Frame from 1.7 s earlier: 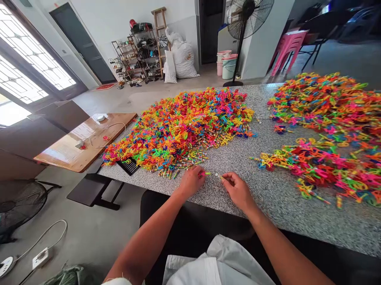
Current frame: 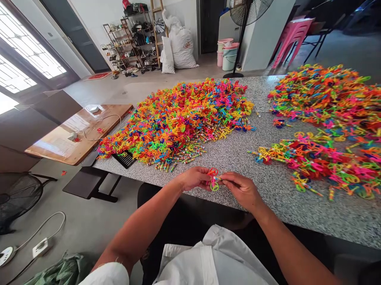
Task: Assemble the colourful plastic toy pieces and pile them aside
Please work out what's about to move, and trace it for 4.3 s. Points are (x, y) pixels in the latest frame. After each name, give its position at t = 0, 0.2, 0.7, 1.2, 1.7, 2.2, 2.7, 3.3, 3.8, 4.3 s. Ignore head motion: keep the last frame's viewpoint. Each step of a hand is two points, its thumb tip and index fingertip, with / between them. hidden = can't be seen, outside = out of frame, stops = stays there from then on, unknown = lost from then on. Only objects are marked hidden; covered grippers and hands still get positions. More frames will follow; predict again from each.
striped toy stick with white tip: (223, 180) (231, 181) hidden hidden hidden hidden hidden hidden hidden hidden
red, pink and yellow plastic loop piece: hidden hidden hidden (207, 134) (224, 145) (223, 146) (224, 146) (215, 160) (217, 169) (219, 171)
striped toy stick with white tip: hidden hidden hidden hidden hidden hidden (218, 164) (226, 166) (226, 170) (230, 173)
left hand: (217, 181)/(213, 182) (219, 178)/(220, 179) (196, 160)/(195, 155) (193, 151)/(194, 148) (208, 136)/(212, 132) (222, 146)/(220, 145) (225, 150)/(219, 148) (216, 158)/(213, 158) (219, 166)/(215, 166) (219, 169)/(216, 168)
right hand: (223, 183)/(218, 180) (230, 183)/(224, 180) (238, 152)/(236, 150) (206, 146)/(204, 143) (228, 151)/(227, 149) (209, 155)/(209, 150) (221, 167)/(221, 165) (227, 165)/(228, 166) (225, 171)/(225, 168) (225, 173)/(223, 171)

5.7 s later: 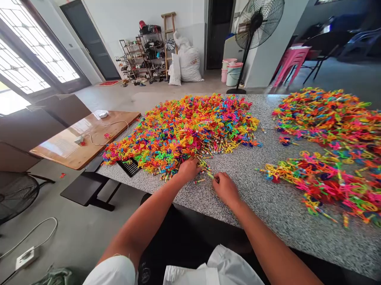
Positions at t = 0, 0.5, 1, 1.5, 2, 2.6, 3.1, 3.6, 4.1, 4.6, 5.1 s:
green striped toy stick: (210, 175) (231, 172) (228, 177) (225, 183) (226, 186) (231, 190) (230, 196) (234, 194) hidden hidden hidden
lime and pink plastic loop piece: hidden (216, 175) (215, 180) (216, 183) (217, 185) (222, 191) (220, 194) (223, 191) hidden hidden hidden
striped toy stick with white tip: hidden hidden hidden hidden hidden hidden hidden hidden hidden (210, 176) (223, 183)
left hand: (201, 169)/(199, 166) (215, 180)/(211, 178) (218, 181)/(216, 168) (218, 181)/(217, 170) (215, 185)/(218, 174) (223, 190)/(222, 178) (218, 191)/(219, 181) (219, 182)/(218, 176) (200, 152)/(202, 144) (200, 153)/(204, 146) (212, 166)/(212, 163)
right hand: (215, 180)/(214, 179) (226, 173)/(228, 172) (226, 180)/(225, 177) (223, 184)/(222, 181) (225, 188)/(224, 187) (230, 191)/(228, 191) (224, 196)/(223, 196) (230, 194)/(228, 191) (220, 170)/(220, 166) (212, 179)/(212, 176) (224, 186)/(226, 185)

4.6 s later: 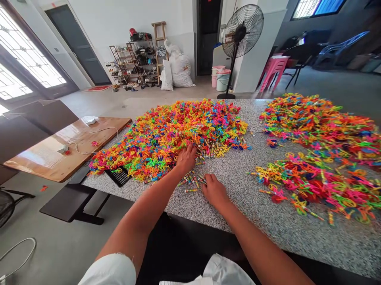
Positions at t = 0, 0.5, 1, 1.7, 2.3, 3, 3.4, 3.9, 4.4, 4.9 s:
pink plastic loop piece: hidden (215, 174) (215, 174) (215, 174) (215, 174) (218, 171) (224, 182) (225, 189) (228, 192) hidden
striped toy stick with white tip: (202, 181) (216, 188) (230, 186) (242, 184) (234, 189) (235, 191) (234, 190) (235, 194) (239, 196) hidden
left hand: (192, 159)/(196, 151) (204, 171)/(204, 168) (215, 175)/(213, 174) (228, 183)/(225, 177) (129, 147)/(121, 143) (214, 171)/(214, 173) (224, 181)/(221, 186) (229, 189)/(223, 193) (224, 188)/(224, 197) (193, 167)/(191, 163)
right hand: (204, 184)/(204, 181) (217, 191)/(218, 189) (228, 188)/(228, 191) (240, 186)/(239, 184) (234, 192)/(235, 191) (236, 193)/(236, 193) (235, 190)/(232, 188) (236, 196)/(233, 192) (237, 196)/(235, 194) (217, 187)/(215, 184)

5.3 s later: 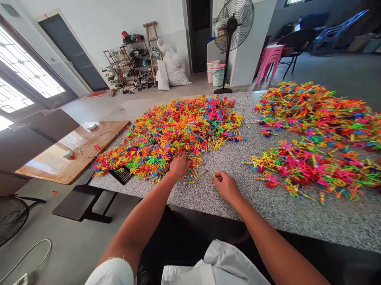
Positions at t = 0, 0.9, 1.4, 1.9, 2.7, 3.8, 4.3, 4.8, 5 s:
striped toy stick with white tip: (215, 176) (223, 170) (223, 180) (223, 183) (262, 173) hidden hidden hidden hidden
orange and yellow plastic loop piece: hidden (210, 168) (213, 178) (214, 181) (254, 167) hidden hidden hidden hidden
red and green plastic loop piece: hidden hidden hidden hidden hidden (197, 168) (201, 173) (203, 176) (202, 176)
striped toy stick with white tip: hidden hidden hidden hidden hidden (209, 160) (211, 174) (213, 176) (213, 177)
left hand: (190, 161)/(188, 160) (213, 174)/(209, 176) (215, 179)/(212, 179) (217, 180)/(213, 182) (197, 170)/(198, 167) (193, 172)/(193, 171) (203, 174)/(202, 177) stops
right hand: (214, 177)/(215, 179) (227, 171)/(227, 170) (222, 180)/(222, 180) (223, 181)/(223, 181) (265, 172)/(263, 173) (206, 161)/(207, 165) (210, 173)/(211, 172) (210, 178)/(211, 175) (209, 178)/(210, 175)

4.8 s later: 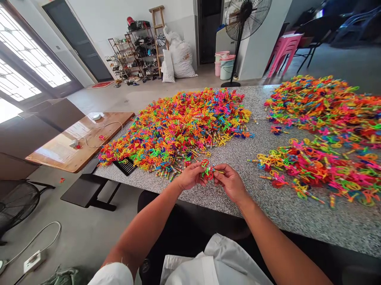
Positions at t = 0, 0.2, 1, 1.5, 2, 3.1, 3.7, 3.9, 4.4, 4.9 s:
red and green plastic loop piece: (207, 171) (206, 171) (211, 177) (243, 168) hidden hidden hidden hidden hidden hidden
orange and red plastic loop piece: hidden hidden hidden hidden hidden (208, 166) (211, 171) (211, 171) (212, 172) (235, 158)
striped toy stick with white tip: hidden hidden hidden hidden hidden (217, 170) (219, 172) (220, 173) (222, 172) (241, 163)
left hand: (207, 170)/(207, 170) (207, 170)/(207, 171) (216, 179)/(213, 182) (193, 145)/(195, 137) (201, 153)/(201, 153) (211, 167)/(207, 168) (214, 166)/(213, 166) (214, 169)/(211, 169) (216, 167)/(214, 173) (202, 159)/(201, 159)
right hand: (214, 173)/(216, 170) (213, 173)/(214, 170) (217, 181)/(215, 178) (244, 158)/(242, 156) (220, 171)/(219, 172) (213, 172)/(213, 171) (221, 170)/(221, 170) (221, 171)/(221, 171) (221, 171)/(221, 170) (247, 159)/(247, 160)

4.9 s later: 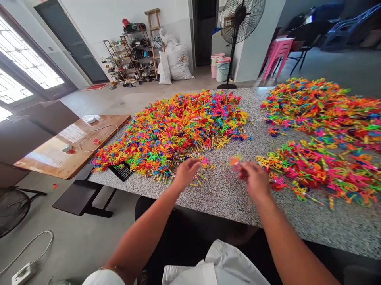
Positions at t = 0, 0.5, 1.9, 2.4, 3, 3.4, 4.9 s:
pink and yellow plastic loop piece: (207, 163) (206, 160) (203, 178) (206, 180) (207, 178) (208, 179) hidden
striped toy stick with white tip: hidden (215, 157) (212, 176) (213, 180) (214, 182) (215, 183) hidden
left hand: (201, 163)/(200, 162) (207, 165)/(203, 163) (203, 171)/(202, 168) (206, 176)/(205, 172) (209, 179)/(206, 171) (210, 179)/(207, 172) unknown
right hand: (246, 162)/(246, 163) (212, 158)/(209, 159) (209, 176)/(210, 176) (210, 178)/(211, 178) (213, 179)/(212, 181) (213, 179)/(213, 181) (205, 165)/(206, 164)

